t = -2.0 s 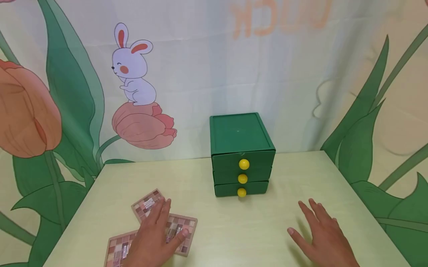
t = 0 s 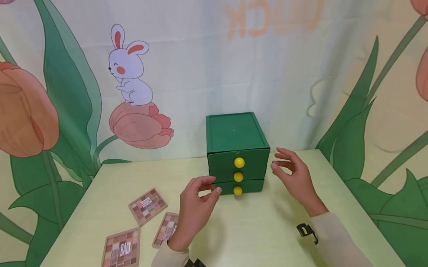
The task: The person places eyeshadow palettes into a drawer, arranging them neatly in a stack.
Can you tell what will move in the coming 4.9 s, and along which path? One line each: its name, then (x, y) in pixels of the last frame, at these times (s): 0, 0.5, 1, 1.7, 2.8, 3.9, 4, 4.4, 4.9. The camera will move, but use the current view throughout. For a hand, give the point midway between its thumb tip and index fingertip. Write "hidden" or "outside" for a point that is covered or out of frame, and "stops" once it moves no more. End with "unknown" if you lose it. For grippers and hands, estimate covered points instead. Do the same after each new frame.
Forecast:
green drawer with yellow knob: (238, 159) (238, 159) (238, 159) (238, 159) (238, 160) (242, 170) (242, 172) (243, 179) (244, 186)
left hand: (218, 180) (228, 171) (236, 165) (240, 159) (241, 161) (243, 176) (244, 178) (244, 186) (245, 197)
right hand: (270, 155) (267, 142) (264, 138) (262, 139) stops

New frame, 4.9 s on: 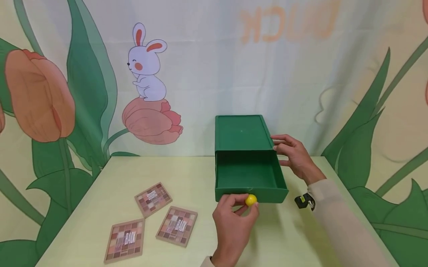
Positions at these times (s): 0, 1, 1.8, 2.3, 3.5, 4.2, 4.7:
left hand: (251, 195) (252, 201) (232, 201) (198, 198) (138, 215) (141, 225) (140, 225)

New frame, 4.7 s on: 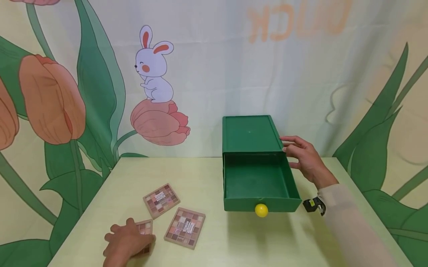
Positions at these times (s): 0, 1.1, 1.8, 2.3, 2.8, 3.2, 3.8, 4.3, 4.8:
pink eyeshadow palette: (134, 240) (142, 231) (172, 200) (203, 187) (226, 173) (236, 172) (256, 174) (270, 180) (271, 183)
left hand: (148, 226) (155, 214) (184, 188) (211, 178) (233, 166) (243, 165) (264, 167) (276, 174) (277, 181)

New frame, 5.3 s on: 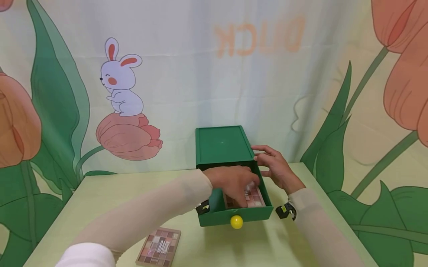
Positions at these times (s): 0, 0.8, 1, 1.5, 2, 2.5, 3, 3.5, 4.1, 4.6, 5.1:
left hand: (250, 192) (248, 194) (249, 193) (251, 188) (242, 174) (231, 168) (213, 165) (193, 174) (186, 196) (181, 214) (174, 230)

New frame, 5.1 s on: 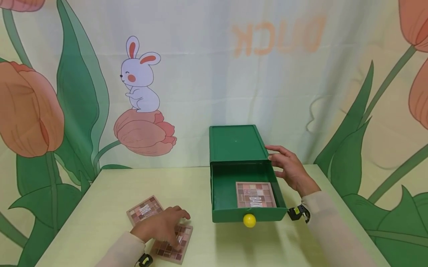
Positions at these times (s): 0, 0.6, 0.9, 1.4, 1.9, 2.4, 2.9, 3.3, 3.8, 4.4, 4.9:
pink eyeshadow palette: (172, 242) (171, 242) (170, 244) (170, 244) (169, 244) (169, 242) (164, 229) (164, 214) (171, 198) (192, 184) (218, 178)
left hand: (187, 226) (183, 233) (182, 234) (183, 238) (184, 238) (183, 236) (175, 220) (176, 207) (183, 193) (204, 180) (226, 175)

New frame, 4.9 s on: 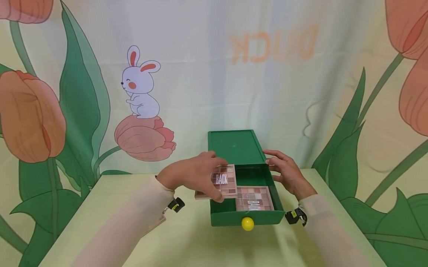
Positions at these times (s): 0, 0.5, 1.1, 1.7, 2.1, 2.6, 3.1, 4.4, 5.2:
pink eyeshadow palette: (216, 181) (237, 181) (250, 187) (256, 194) stops
left hand: (225, 179) (245, 178) (254, 185) (258, 192) (258, 193) (259, 192) (259, 190) (220, 166) (181, 179)

